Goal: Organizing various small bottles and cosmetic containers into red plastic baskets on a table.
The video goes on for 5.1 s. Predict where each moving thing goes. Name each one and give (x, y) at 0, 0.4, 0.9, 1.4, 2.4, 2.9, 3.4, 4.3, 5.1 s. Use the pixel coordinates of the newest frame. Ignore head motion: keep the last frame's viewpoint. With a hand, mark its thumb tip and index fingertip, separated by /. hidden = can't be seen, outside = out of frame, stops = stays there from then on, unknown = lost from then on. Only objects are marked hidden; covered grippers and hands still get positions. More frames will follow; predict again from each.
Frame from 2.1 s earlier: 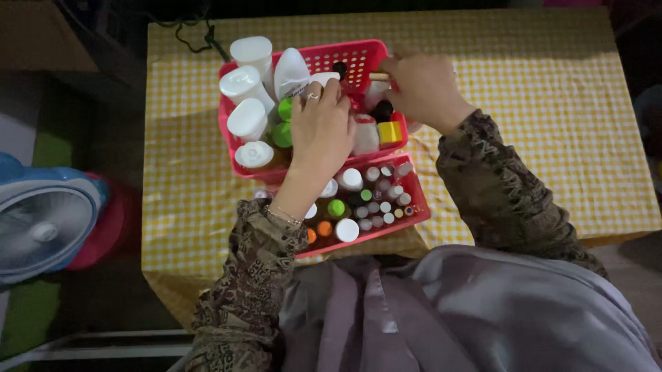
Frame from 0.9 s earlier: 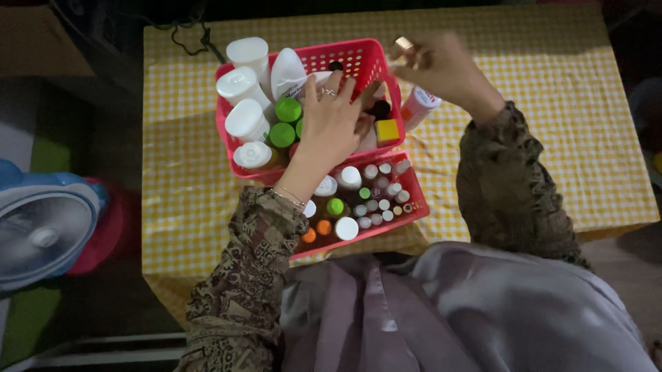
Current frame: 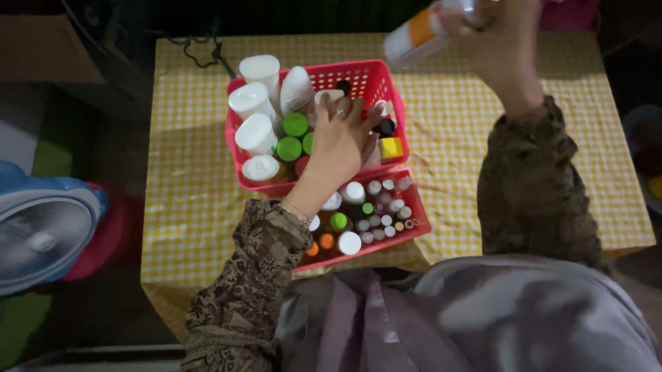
slim glass vial with gold cap: (407, 80) (387, 45) (375, 81) (375, 97) (420, 74) (375, 55) (392, 58) (382, 66) hidden
white Herocyn powder bottle: (426, 30) (373, 62) (370, 67) (366, 86) (364, 98) stops
left hand: (375, 133)/(376, 102) (375, 133)/(375, 105) (375, 135)/(375, 106) (376, 135)/(365, 123) (368, 143)/(365, 116) (354, 146)/(328, 106) (337, 119)/(328, 98) (324, 100)/(314, 81) (325, 104)/(320, 80)
right hand: (444, 19)/outside (372, 60)/(381, 24) (378, 87)/(378, 41) (382, 98)/(370, 76) (407, 59)/(400, 63) (380, 52)/(377, 39) (395, 40)/(393, 34) (381, 62)/(383, 57) (356, 75)/(357, 60)

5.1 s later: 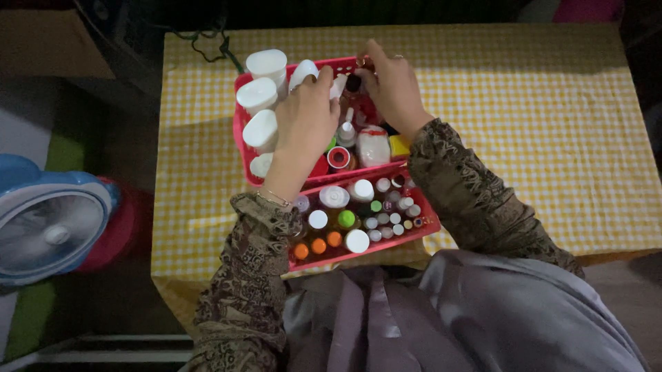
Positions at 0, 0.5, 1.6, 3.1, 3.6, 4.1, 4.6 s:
clear bottle with pale pink pump: (338, 91) (339, 92) (320, 124) stops
white-capped bottle with yellow label: (295, 233) (295, 233) (295, 233) (285, 239) (221, 246) (249, 235) (256, 255)
tall clear spray bottle: hidden hidden hidden (305, 206) (326, 188) (310, 203) (296, 215)
left hand: (330, 101)/(324, 78) (328, 99)/(326, 90) (274, 234)/(263, 218) (283, 250)/(268, 232) (212, 252)/(187, 240) (252, 237)/(235, 227) (255, 266)/(233, 245)
right hand: (361, 72)/(362, 56) (361, 73)/(363, 69) (286, 227)/(269, 213) (322, 187)/(311, 179) (360, 154)/(357, 155) (275, 231)/(270, 225) (326, 214)/(316, 208)

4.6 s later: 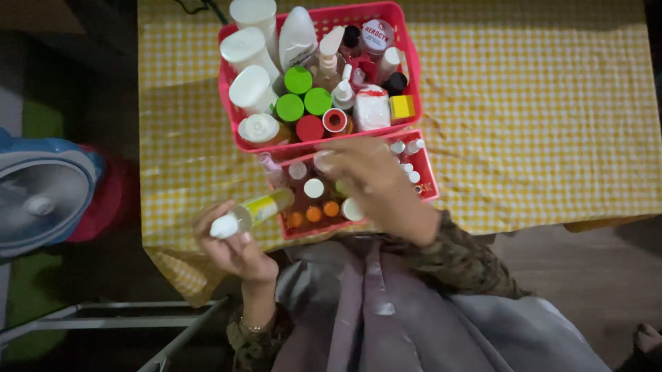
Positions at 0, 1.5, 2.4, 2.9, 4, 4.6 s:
white-capped bottle with yellow label: (251, 213) (289, 207) (310, 264) (275, 211) (282, 211) (293, 213)
tall clear spray bottle: (298, 173) (310, 182) (328, 237) (295, 185) (303, 185) hidden
slim lilac spray bottle: (271, 168) (291, 186) (284, 190) (279, 193) (286, 190) hidden
small narrow red basket: (353, 185) (353, 185) (360, 204) (354, 191) stops
left hand: (253, 229)/(226, 204) (313, 203)/(307, 171) (328, 242)/(337, 227) (304, 194)/(297, 175) (311, 196)/(300, 177) (322, 207)/(271, 159)
right hand: (332, 171)/(321, 164) (341, 176)/(330, 164) (368, 226)/(357, 222) (341, 181)/(329, 166) (325, 201)/(321, 194) (299, 192)/(276, 182)

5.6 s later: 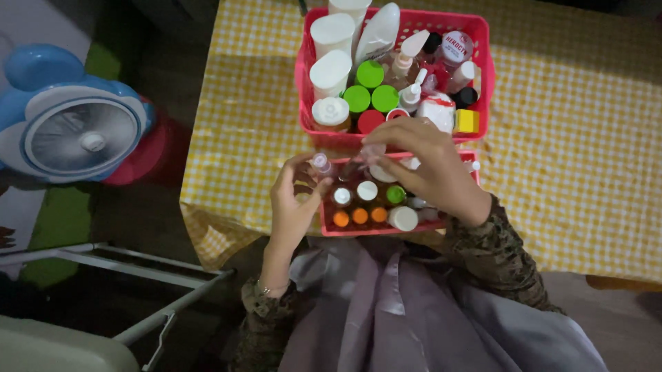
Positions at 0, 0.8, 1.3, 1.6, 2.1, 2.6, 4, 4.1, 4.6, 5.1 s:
tall clear spray bottle: (361, 160) (382, 140) hidden hidden hidden (360, 164) stops
slim lilac spray bottle: (323, 165) (306, 165) (330, 172) (337, 167) (334, 168) (336, 164) (329, 163) stops
left hand: (331, 180)/(314, 156) (302, 167)/(291, 144) (335, 177)/(327, 158) (343, 173)/(336, 152) (337, 177)/(328, 160) (330, 175)/(336, 154) (385, 216)/(389, 197) (388, 220)/(388, 197) (420, 185)/(424, 169) (405, 206)/(412, 176)
right hand: (375, 163)/(365, 147) (413, 114)/(413, 100) (355, 166)/(353, 164) (362, 168)/(361, 166) (355, 182)/(354, 171) (345, 196)/(333, 184) (435, 213)/(434, 210) (467, 191)/(465, 191) (442, 189)/(438, 175) (457, 185)/(461, 164)

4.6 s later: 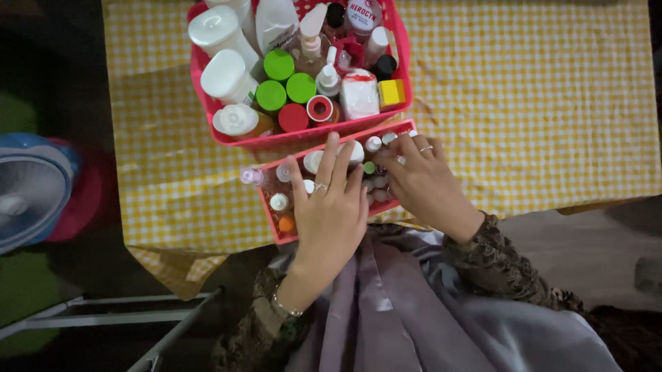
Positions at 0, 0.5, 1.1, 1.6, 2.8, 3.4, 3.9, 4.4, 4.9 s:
small vial with light green cap: (369, 167) (369, 167) (369, 167) (369, 167) (340, 194) (352, 186) (363, 175) (412, 152) (407, 161)
small dark vial with purple cap: hidden hidden hidden hidden (383, 156) (371, 169) hidden hidden hidden
left hand: (360, 181)/(361, 161) (355, 200)/(355, 168) (364, 199)/(358, 171) (364, 194)/(358, 170) (345, 201)/(344, 184) (361, 195)/(355, 176) (368, 188)/(365, 164) (390, 181)/(393, 159) (380, 196)/(365, 186)
right hand: (389, 173)/(382, 160) (402, 168)/(399, 146) (399, 182)/(387, 168) (384, 179)/(386, 153) (375, 166)/(369, 147) (375, 178)/(365, 164) (395, 174)/(385, 162) (406, 174)/(413, 132) (395, 170)/(406, 138)

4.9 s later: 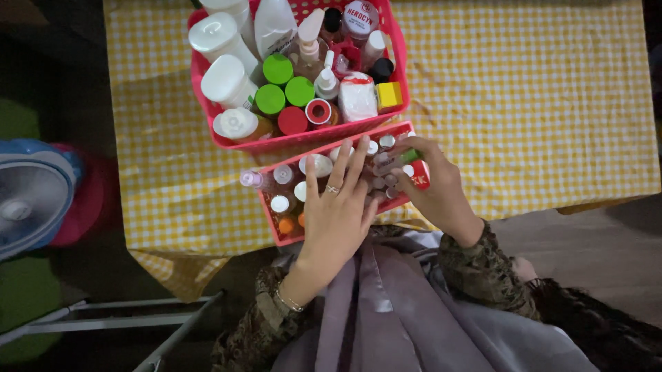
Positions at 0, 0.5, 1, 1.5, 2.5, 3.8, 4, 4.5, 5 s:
small vial with light green cap: (401, 159) (388, 165) (376, 171) stops
left hand: (376, 194)/(360, 184) (377, 193)/(366, 166) (376, 192)/(367, 164) (392, 225)/(374, 193) (377, 227)/(366, 212) (383, 244)/(374, 218) (381, 246)/(370, 228) (387, 250)/(377, 202) (386, 257)/(373, 220)
right hand: (390, 168)/(400, 136) (377, 177)/(376, 162) (374, 174)/(379, 173) (398, 171)/(391, 166) (381, 210)/(386, 190) (368, 201)/(361, 180) (364, 199)/(359, 192) (398, 179)/(388, 168) (386, 201)/(396, 192)

